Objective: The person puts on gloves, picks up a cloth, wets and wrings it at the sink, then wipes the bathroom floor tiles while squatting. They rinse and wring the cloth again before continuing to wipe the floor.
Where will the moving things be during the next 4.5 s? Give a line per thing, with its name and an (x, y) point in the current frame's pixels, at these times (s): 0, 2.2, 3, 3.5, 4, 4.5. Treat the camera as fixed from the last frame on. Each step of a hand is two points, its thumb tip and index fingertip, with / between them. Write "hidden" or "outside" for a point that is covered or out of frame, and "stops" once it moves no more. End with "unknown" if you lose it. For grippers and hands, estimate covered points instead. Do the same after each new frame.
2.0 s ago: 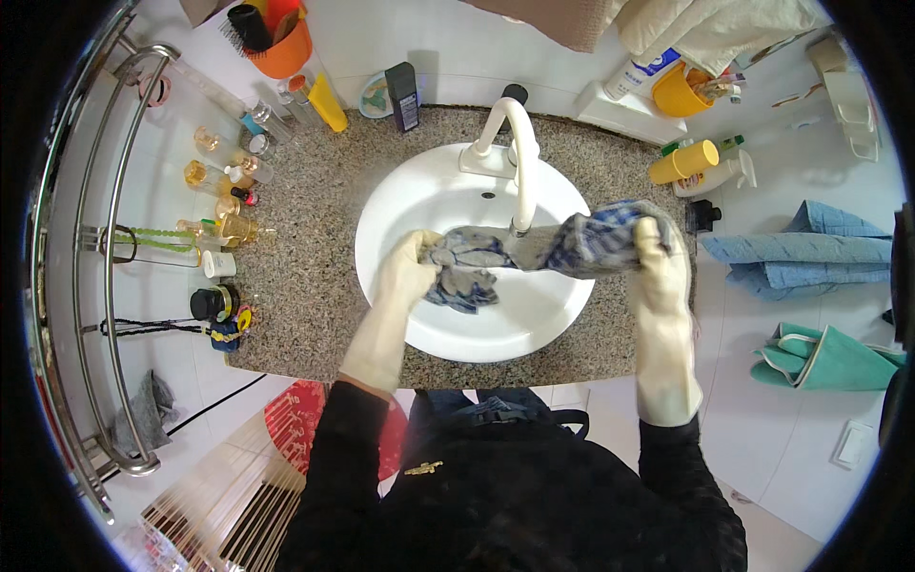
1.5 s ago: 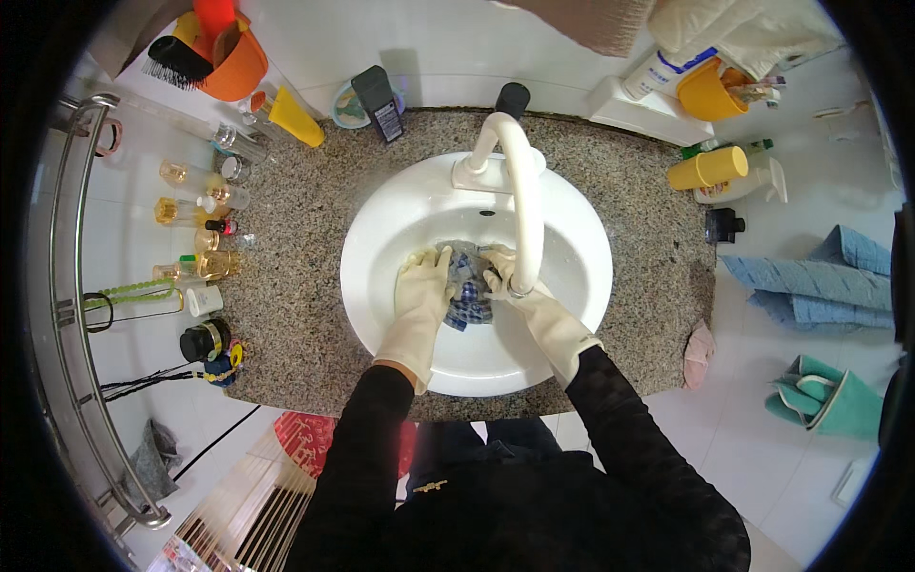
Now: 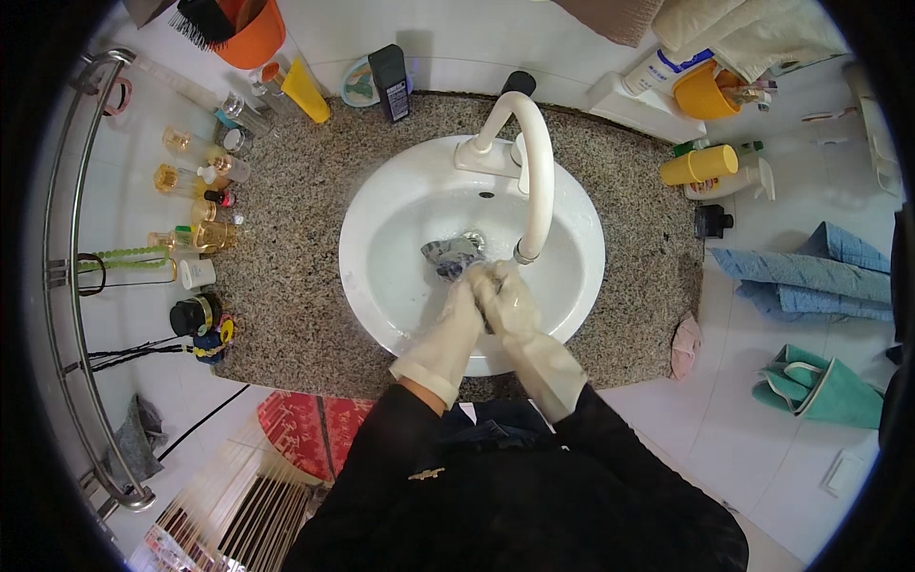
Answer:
blue and grey checked cloth: (455, 259) (496, 285) (482, 272) (488, 272) (479, 273) (460, 273)
white faucet lever: (520, 157) (520, 157) (520, 157) (520, 157) (520, 157) (549, 156)
left hand: (464, 254)/(486, 262) (487, 334)/(478, 324) (476, 270)/(485, 263) (453, 291)/(468, 274) (472, 262)/(481, 256) (458, 264)/(463, 261)
right hand: (476, 284)/(481, 280) (512, 237)/(505, 227) (494, 252)/(496, 238) (538, 240)/(541, 220) (538, 274)/(541, 250) (501, 199)/(505, 194)

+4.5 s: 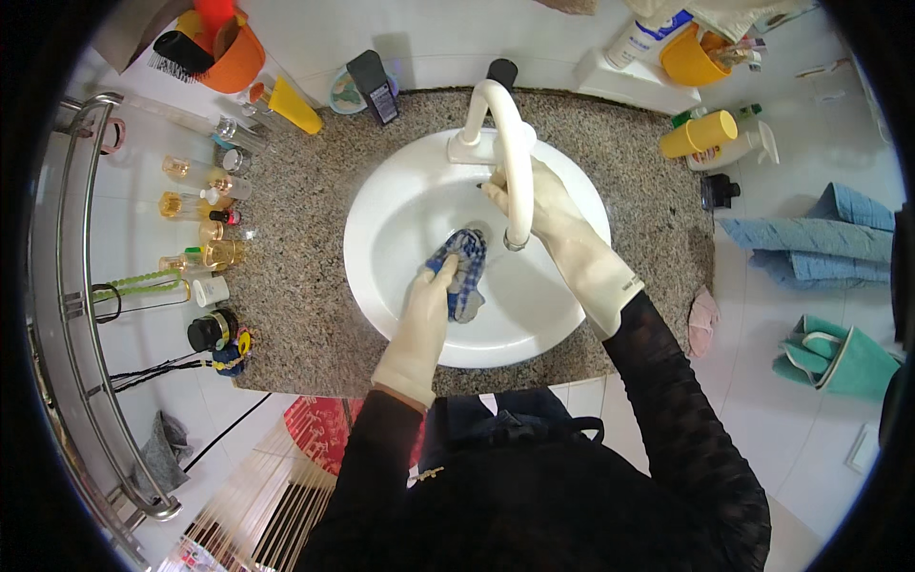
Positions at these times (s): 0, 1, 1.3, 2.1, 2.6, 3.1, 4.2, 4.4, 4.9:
blue and grey checked cloth: (462, 269) (475, 265) (468, 262) (481, 293) (462, 286) (480, 327) (488, 282) (471, 281) (439, 288)
left hand: (458, 261)/(464, 257) (475, 306)/(454, 217) (452, 249)/(467, 224) (454, 234)/(485, 206) (457, 246)/(453, 234) (507, 311)/(513, 295) (482, 271)/(483, 246) (447, 261)/(467, 255) (432, 271)/(444, 269)
right hand: (490, 191)/(494, 186) (494, 278)/(499, 241) (527, 233)/(510, 225) (507, 275)/(455, 291) (454, 284)/(446, 282) (502, 264)/(464, 260) (503, 252)/(505, 246) (470, 264)/(477, 244) (433, 299)/(431, 300)

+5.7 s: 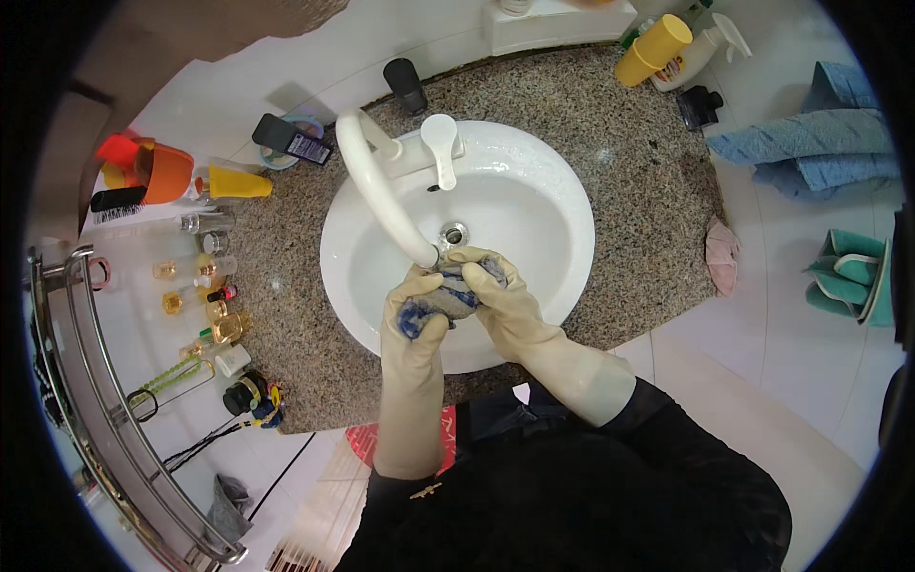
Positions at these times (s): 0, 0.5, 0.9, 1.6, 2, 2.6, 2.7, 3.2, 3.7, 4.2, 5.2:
blue and grey checked cloth: (448, 297) (432, 339) (445, 353) (447, 289) (409, 294) (529, 428) (535, 478) (611, 562) (609, 567) (586, 555) (574, 525)
left hand: (441, 326)/(436, 277) (420, 306)/(427, 306) (435, 296)/(451, 295) (417, 288)/(416, 261) (405, 303)/(385, 271) (456, 396)/(471, 342) (464, 392)/(464, 342) (577, 567)/(587, 552) outside/(587, 560) (592, 561)/(585, 553) (573, 504)/(580, 501)
right hand: (468, 267)/(456, 251) (414, 338)/(419, 337) (429, 342)/(428, 340) (471, 277)/(465, 278) (465, 317)/(457, 253) (589, 428)/(575, 427) (603, 466)/(571, 460) outside/(643, 555) outside/(631, 564) (602, 556)/(603, 548) (594, 542)/(589, 538)

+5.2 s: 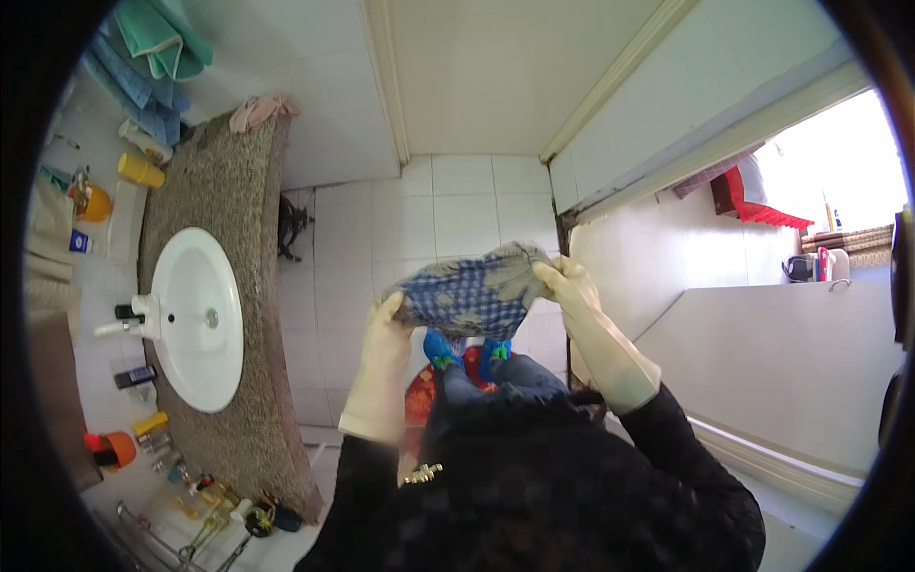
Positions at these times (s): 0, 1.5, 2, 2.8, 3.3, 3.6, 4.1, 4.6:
blue and grey checked cloth: (469, 295) (499, 236) (527, 234) (469, 230) (444, 226) (529, 175) (403, 260) (500, 205)
left hand: (402, 292)/(411, 282) (478, 243)/(464, 235) (478, 240)/(474, 232) (450, 244)/(449, 243) (431, 232)/(431, 230) (374, 257)/(372, 256) (376, 281)/(374, 280) (370, 272)/(370, 271)
right hand: (537, 267)/(538, 273) (533, 226)/(536, 223) (517, 237)/(537, 227) (480, 237)/(475, 223) (454, 230)/(442, 221) (524, 182)/(526, 172) (418, 265)/(407, 267) (501, 218)/(496, 203)

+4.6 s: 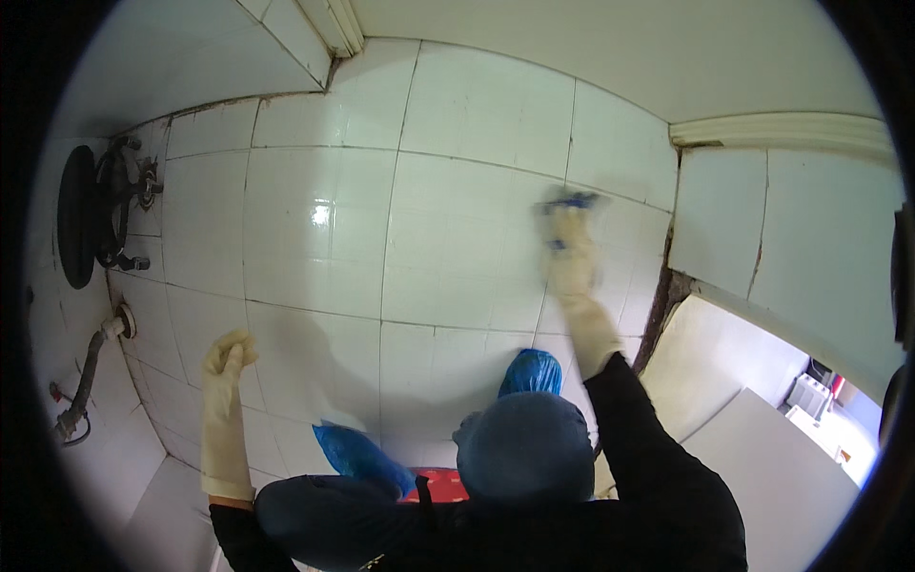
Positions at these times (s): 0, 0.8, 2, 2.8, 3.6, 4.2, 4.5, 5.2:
blue and grey checked cloth: (569, 214) (353, 252) (227, 362) (243, 294) (277, 460) (226, 424) (206, 471) (172, 396)
left hand: (237, 346)/(242, 334) (230, 335)/(227, 326) (279, 397)/(271, 390) (250, 482)/(247, 471) (286, 482)/(287, 476) (240, 433)/(220, 429) (203, 455)/(203, 456) (165, 389)/(161, 385)
right hand: (560, 244)/(561, 207) (362, 287)/(340, 265) (244, 365)/(228, 370) (270, 293)/(242, 287) (277, 476)/(263, 463) (287, 479)/(286, 466) (321, 449)/(323, 434) (328, 459)/(333, 446)

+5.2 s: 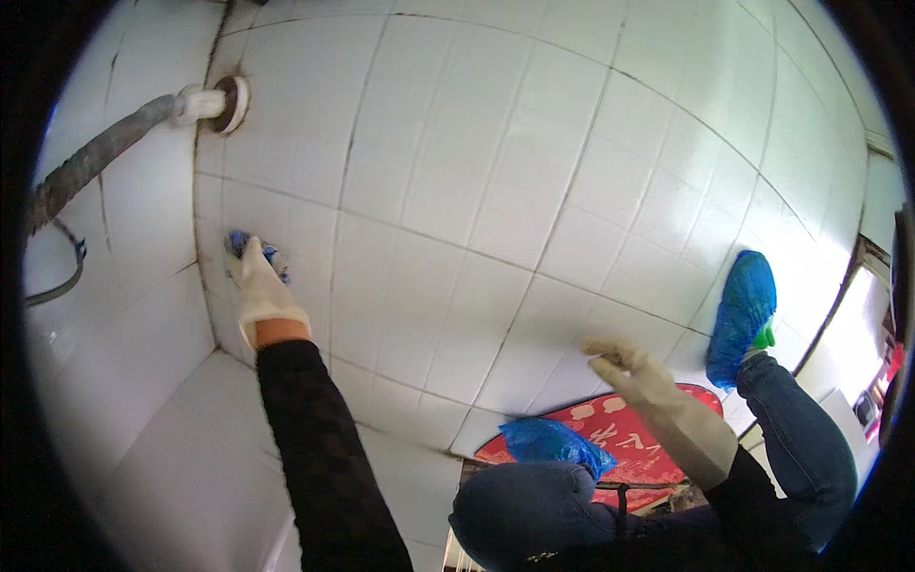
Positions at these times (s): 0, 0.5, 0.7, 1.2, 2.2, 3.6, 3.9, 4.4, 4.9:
blue and grey checked cloth: (254, 255) (642, 236) (419, 285) (656, 223) (388, 419) (685, 261) (783, 303) (746, 389) (778, 340)
left hand: (246, 238)/(235, 236) (602, 261)/(632, 238) (449, 300)/(417, 271) (629, 258)/(640, 224) (436, 412)/(401, 406) (694, 351)/(695, 270) (722, 308)/(721, 243) (715, 298)/(705, 259) (762, 304)/(751, 273)
right hand: (588, 368)/(583, 350) (614, 338)/(606, 320) (610, 353)/(603, 333) (609, 362)/(601, 345) (635, 336)/(625, 319) (688, 287)/(669, 233) (785, 343)/(785, 293) (746, 376)/(757, 378) (768, 358)/(783, 334)

